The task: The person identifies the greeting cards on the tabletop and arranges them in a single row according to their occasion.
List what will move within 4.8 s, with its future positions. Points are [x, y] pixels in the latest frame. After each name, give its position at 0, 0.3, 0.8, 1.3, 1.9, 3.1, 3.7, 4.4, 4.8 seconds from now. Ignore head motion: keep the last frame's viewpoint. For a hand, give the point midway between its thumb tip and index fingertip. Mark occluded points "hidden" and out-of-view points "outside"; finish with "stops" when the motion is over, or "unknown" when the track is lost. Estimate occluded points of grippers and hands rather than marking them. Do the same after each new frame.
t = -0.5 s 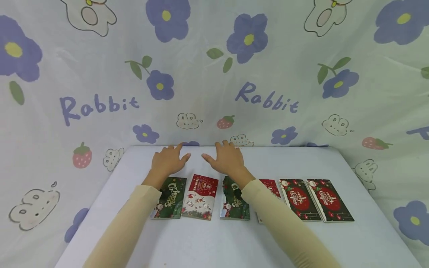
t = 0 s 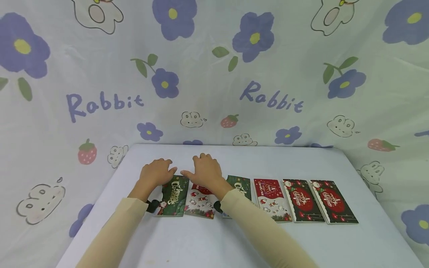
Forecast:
green Christmas card: [174, 196] [174, 196] [174, 196] [172, 196] [172, 195] [173, 195] [175, 187] [177, 184] [175, 182]
left hand: [165, 166] [160, 174] [159, 181] [158, 184] [158, 182] [160, 183] [157, 176] [160, 184] [159, 181]
right hand: [181, 166] [175, 175] [175, 184] [175, 185] [175, 185] [175, 183] [178, 173] [177, 171] [173, 170]

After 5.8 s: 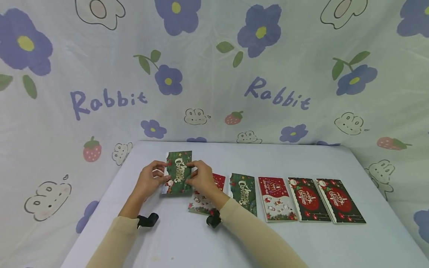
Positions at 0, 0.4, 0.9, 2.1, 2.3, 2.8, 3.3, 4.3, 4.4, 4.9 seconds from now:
green Christmas card: [178, 173] [184, 166] [194, 152] [199, 155] stops
left hand: [161, 172] [165, 167] [175, 155] [182, 159] [183, 159] [184, 161] [184, 161] [198, 157] [203, 159] [220, 171]
right hand: [178, 174] [184, 167] [195, 154] [198, 159] [198, 161] [200, 163] [200, 161] [214, 155] [219, 155] [231, 162]

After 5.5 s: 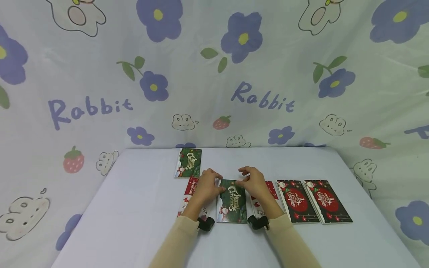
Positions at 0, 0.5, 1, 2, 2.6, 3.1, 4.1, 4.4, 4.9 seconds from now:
green Christmas card: [233, 201] [234, 202] [233, 197] [236, 186] [237, 182] [231, 174] [226, 171] [225, 172] [223, 172]
left hand: [217, 185] [218, 186] [217, 181] [220, 174] [224, 180] [217, 174] [210, 171] [209, 172] [206, 172]
right hand: [231, 177] [234, 178] [233, 179] [240, 169] [244, 167] [238, 165] [230, 173] [229, 174] [226, 173]

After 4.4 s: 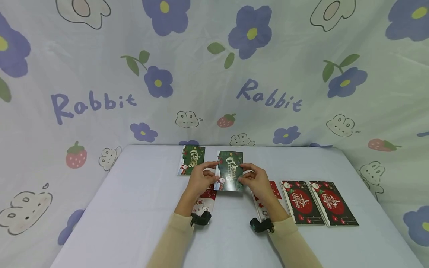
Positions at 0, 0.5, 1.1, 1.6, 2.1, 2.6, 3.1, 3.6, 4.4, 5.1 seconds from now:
green Christmas card: [229, 171] [227, 171] [216, 157] stops
left hand: [212, 171] [209, 171] [200, 157] [200, 160] [200, 162] [200, 163] [200, 164] [201, 164] [200, 161] [191, 174]
right hand: [232, 173] [230, 172] [218, 157] [216, 160] [216, 163] [216, 164] [215, 164] [216, 166] [214, 160] [209, 178]

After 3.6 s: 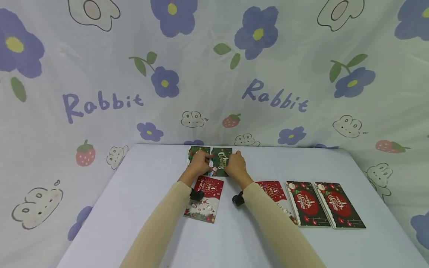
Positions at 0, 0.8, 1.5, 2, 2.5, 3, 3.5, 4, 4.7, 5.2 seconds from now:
red and white Christmas card: [205, 199] [205, 199] [205, 199] [205, 199] [206, 203] [212, 203] [211, 202] [212, 198] [221, 188] [223, 186]
left hand: [205, 164] [205, 160] [196, 174] [194, 178] [194, 183] [195, 183] [197, 181] [197, 179] [206, 174] [209, 180]
right hand: [221, 166] [219, 160] [214, 177] [213, 184] [216, 183] [218, 181] [218, 181] [215, 181] [227, 171] [230, 169]

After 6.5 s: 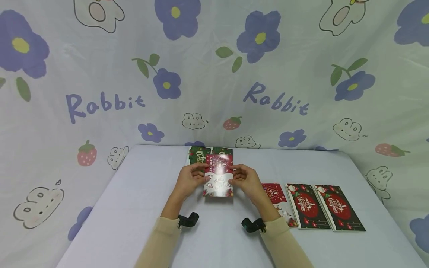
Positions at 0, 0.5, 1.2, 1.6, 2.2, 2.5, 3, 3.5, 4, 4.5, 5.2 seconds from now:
red and white Christmas card: [219, 176] [223, 176] [242, 158] [245, 159] stops
left hand: [202, 173] [205, 175] [224, 157] [229, 159] [230, 160] [230, 162] [230, 163] [229, 164] [229, 164] [238, 163] [253, 182]
right hand: [222, 176] [226, 176] [245, 158] [247, 157] [247, 160] [247, 162] [246, 163] [247, 164] [247, 164] [250, 160] [264, 176]

